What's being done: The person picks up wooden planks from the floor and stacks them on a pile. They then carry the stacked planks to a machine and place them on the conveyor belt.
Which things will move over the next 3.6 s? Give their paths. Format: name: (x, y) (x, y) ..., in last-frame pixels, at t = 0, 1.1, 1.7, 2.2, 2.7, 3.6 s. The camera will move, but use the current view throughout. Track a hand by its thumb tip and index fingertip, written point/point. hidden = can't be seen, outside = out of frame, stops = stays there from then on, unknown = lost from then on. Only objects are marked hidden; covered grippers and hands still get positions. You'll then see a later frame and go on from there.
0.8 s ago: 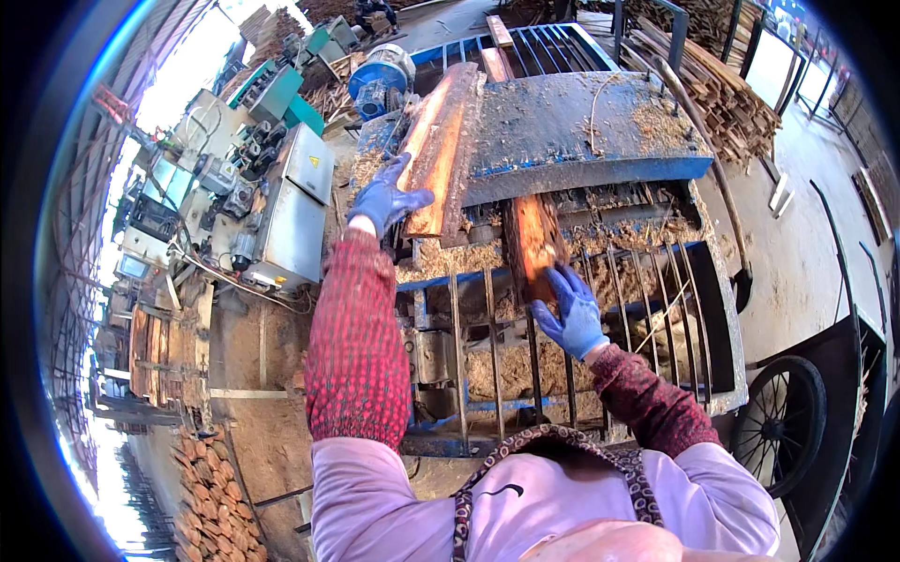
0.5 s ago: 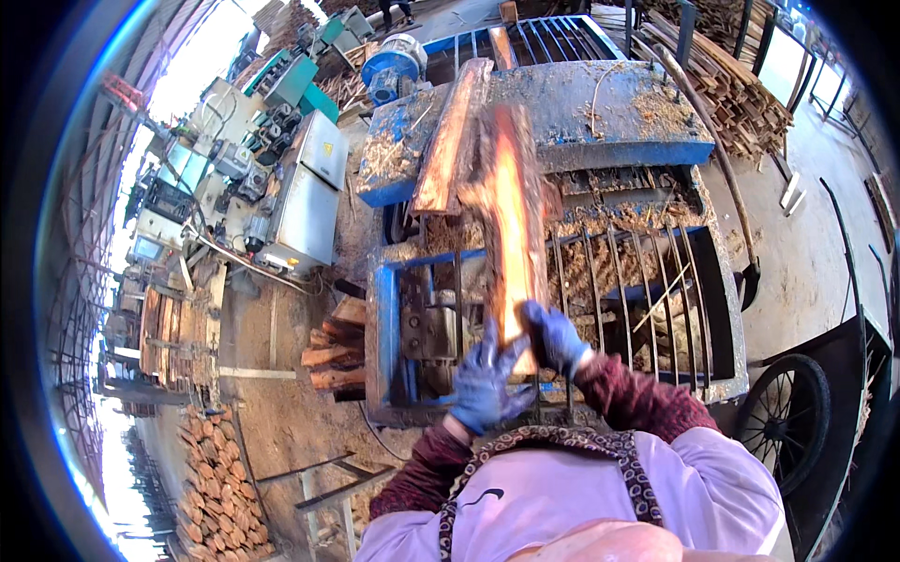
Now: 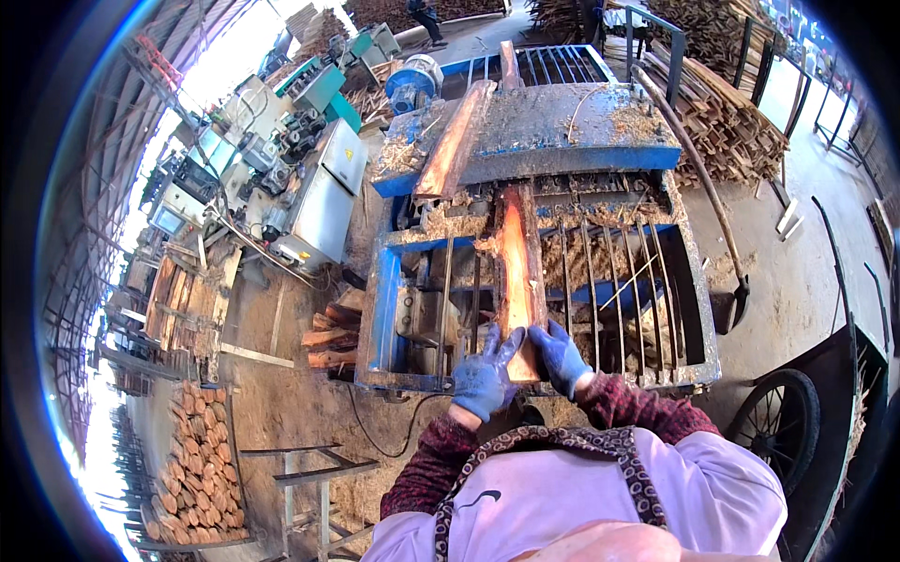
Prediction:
bark-edged wooden plank with a knot: (519, 274) (502, 69) (502, 69) hidden hidden hidden
bark-edged wooden plank: (454, 140) (509, 262) (521, 242) (514, 211) (438, 95) hidden
left hand: (518, 374)/(520, 328) (514, 389)/(513, 356) (517, 347)/(526, 316) (526, 264)/(531, 233) (366, 345)/(362, 337) (373, 364)/(369, 359)
right hand: (534, 326)/(531, 320) (519, 336)/(513, 340) (533, 325)/(545, 299) (510, 314)/(525, 285) (455, 438)/(454, 419) (462, 318)/(463, 310)

